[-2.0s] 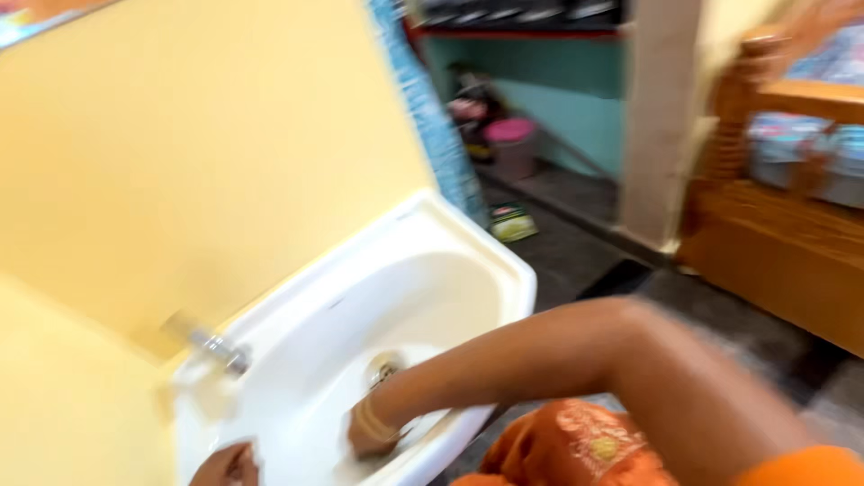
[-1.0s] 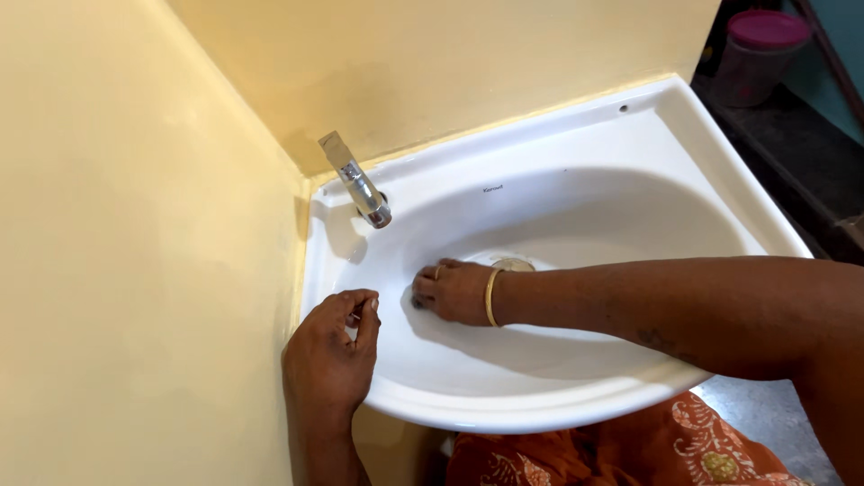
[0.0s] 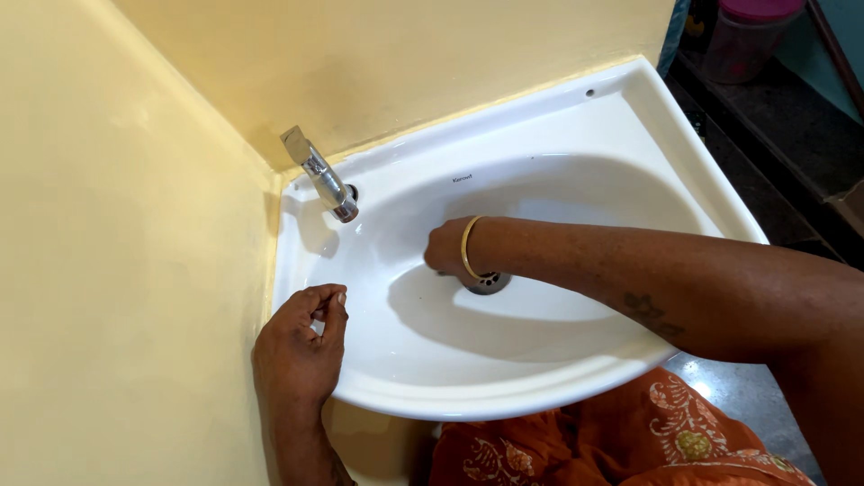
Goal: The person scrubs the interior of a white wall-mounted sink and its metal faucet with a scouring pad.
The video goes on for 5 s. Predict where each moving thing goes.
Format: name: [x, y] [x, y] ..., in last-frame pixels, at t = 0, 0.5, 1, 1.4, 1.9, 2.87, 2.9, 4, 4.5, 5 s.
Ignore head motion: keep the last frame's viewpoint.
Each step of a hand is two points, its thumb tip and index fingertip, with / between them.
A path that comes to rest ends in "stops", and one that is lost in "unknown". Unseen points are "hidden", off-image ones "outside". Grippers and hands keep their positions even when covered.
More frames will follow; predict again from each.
steel wool scouring pad: hidden hidden hidden hidden hidden [408, 271] [404, 283] [537, 181] [503, 221] [471, 259]
right hand: [470, 273]/[457, 270] [471, 266]/[465, 264] [459, 282]/[456, 280] [488, 257]/[481, 248] [485, 263]/[478, 258] [440, 289]/[427, 278] [434, 297]/[418, 283] [577, 209]/[580, 205] [513, 305]/[490, 313] [611, 237]/[615, 233]

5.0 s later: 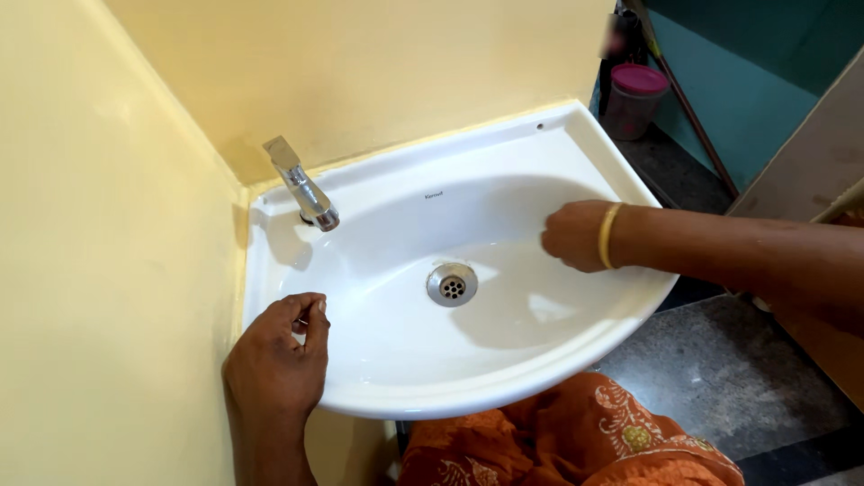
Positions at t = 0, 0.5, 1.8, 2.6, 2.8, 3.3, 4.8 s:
steel wool scouring pad: [447, 276] [419, 311] [448, 296] [417, 268] [410, 261] [412, 346] hidden
left hand: [320, 314]/[315, 308] [322, 303]/[320, 296] [334, 294]/[330, 289] [337, 289]/[332, 284] [336, 290]/[334, 286] [334, 296]/[330, 292] [341, 340]/[350, 321]
right hand: [567, 253]/[570, 250] [431, 321]/[407, 310] [450, 287]/[447, 293] [446, 264]/[420, 262] [443, 269]/[428, 257] [425, 344]/[416, 352] [481, 302]/[478, 310]

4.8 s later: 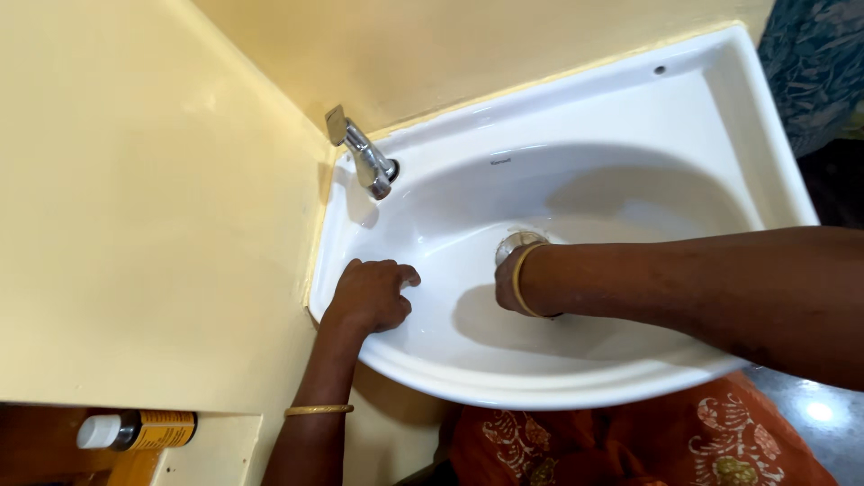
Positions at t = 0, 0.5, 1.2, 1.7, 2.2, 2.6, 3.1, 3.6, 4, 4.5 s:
steel wool scouring pad: hidden hidden hidden hidden [478, 183] [474, 177] [418, 220] [410, 271] [402, 235] [423, 203]
left hand: [396, 304]/[412, 285] [392, 311]/[420, 290] [395, 309]/[423, 289] [407, 290]/[410, 284] [377, 254]/[368, 237] [363, 254]/[366, 240] [362, 258]/[362, 245] [354, 259]/[361, 246] [351, 260]/[362, 231] [348, 259]/[362, 232]
right hand: [547, 298]/[544, 305] [540, 304]/[537, 307] [541, 306]/[536, 305] [539, 302]/[534, 299] [495, 206]/[488, 192] [497, 191]/[488, 176] [415, 221]/[427, 206] [405, 274]/[405, 263] [406, 245]/[420, 227] [428, 216]/[439, 202]

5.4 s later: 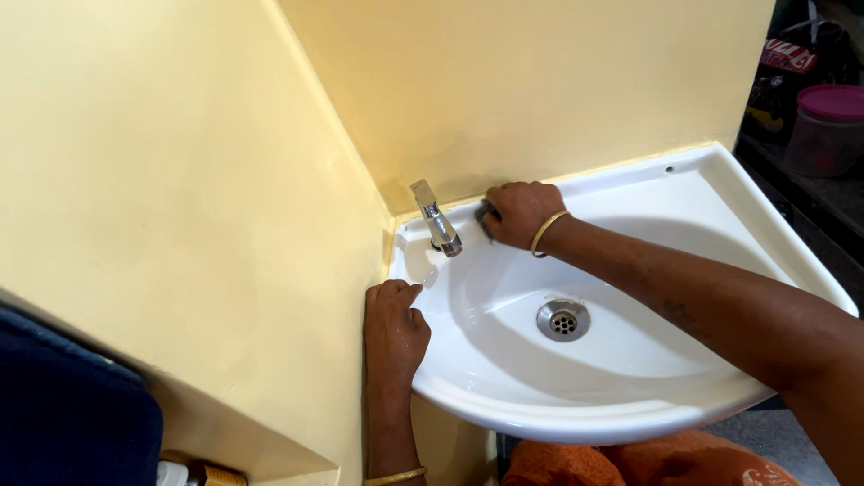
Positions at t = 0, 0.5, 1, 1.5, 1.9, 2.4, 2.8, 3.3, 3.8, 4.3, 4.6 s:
steel wool scouring pad: [486, 216] [501, 215] [461, 247] [509, 223] [597, 196] [638, 210] [679, 225] [734, 244] [686, 171] [773, 283] [753, 326]
right hand: [488, 219]/[499, 212] [501, 212]/[511, 205] [468, 243]/[475, 239] [506, 211]/[510, 203] [595, 180]/[589, 164] [494, 220]/[495, 220] [612, 180]/[614, 175] [733, 229]/[745, 227] [678, 169]/[712, 152] [766, 284]/[787, 263] [753, 329]/[770, 316]

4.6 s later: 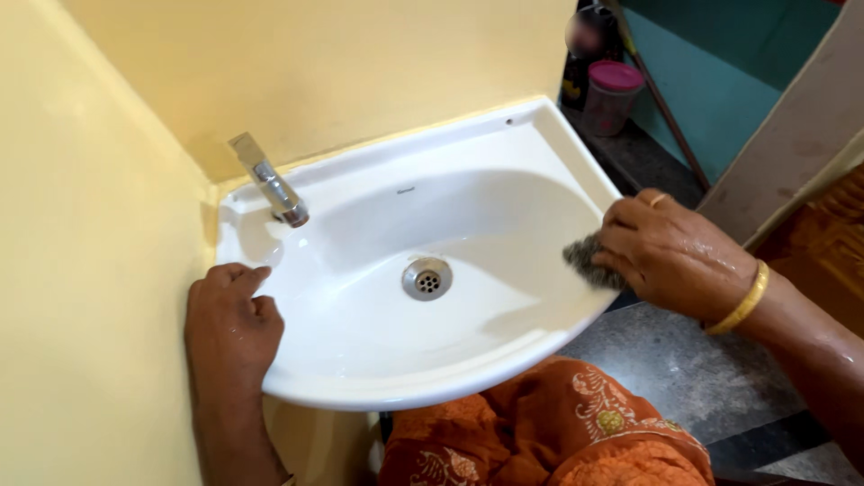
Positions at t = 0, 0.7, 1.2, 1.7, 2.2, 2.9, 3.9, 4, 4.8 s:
steel wool scouring pad: [594, 261] [478, 346] [483, 257] [535, 252] [483, 252] hidden [413, 277] [419, 273] [411, 244]
right hand: [594, 263]/[605, 250] [480, 342]/[504, 341] [494, 250]/[488, 242] [536, 232]/[533, 232] [494, 242]/[462, 251] [492, 280]/[483, 262] [429, 280]/[409, 268] [438, 276]/[418, 259] [425, 258]/[423, 236]

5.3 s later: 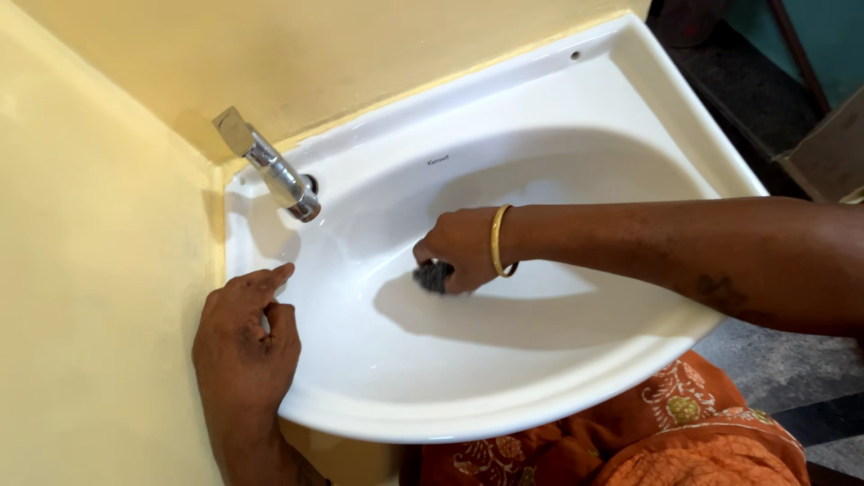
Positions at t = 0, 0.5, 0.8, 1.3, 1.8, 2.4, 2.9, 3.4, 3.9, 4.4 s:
steel wool scouring pad: [433, 275] [425, 310] [380, 378] [487, 419] [695, 288] hidden hidden hidden hidden hidden
left hand: [273, 309]/[286, 269] [273, 314]/[285, 272] [270, 310]/[282, 272] [259, 312]/[278, 291] [270, 299]/[280, 294] [279, 297]/[287, 289] [269, 305]/[278, 294] [260, 299]/[272, 287] [259, 295]/[268, 282] [258, 297]/[263, 284]
right hand: [455, 288]/[433, 274] [439, 324]/[421, 305] [417, 386]/[365, 384] [528, 436]/[500, 430] [738, 352]/[708, 296] [341, 454]/[383, 417] [660, 289]/[675, 279] [516, 384]/[534, 387] [457, 432]/[442, 433] [649, 335]/[720, 275]

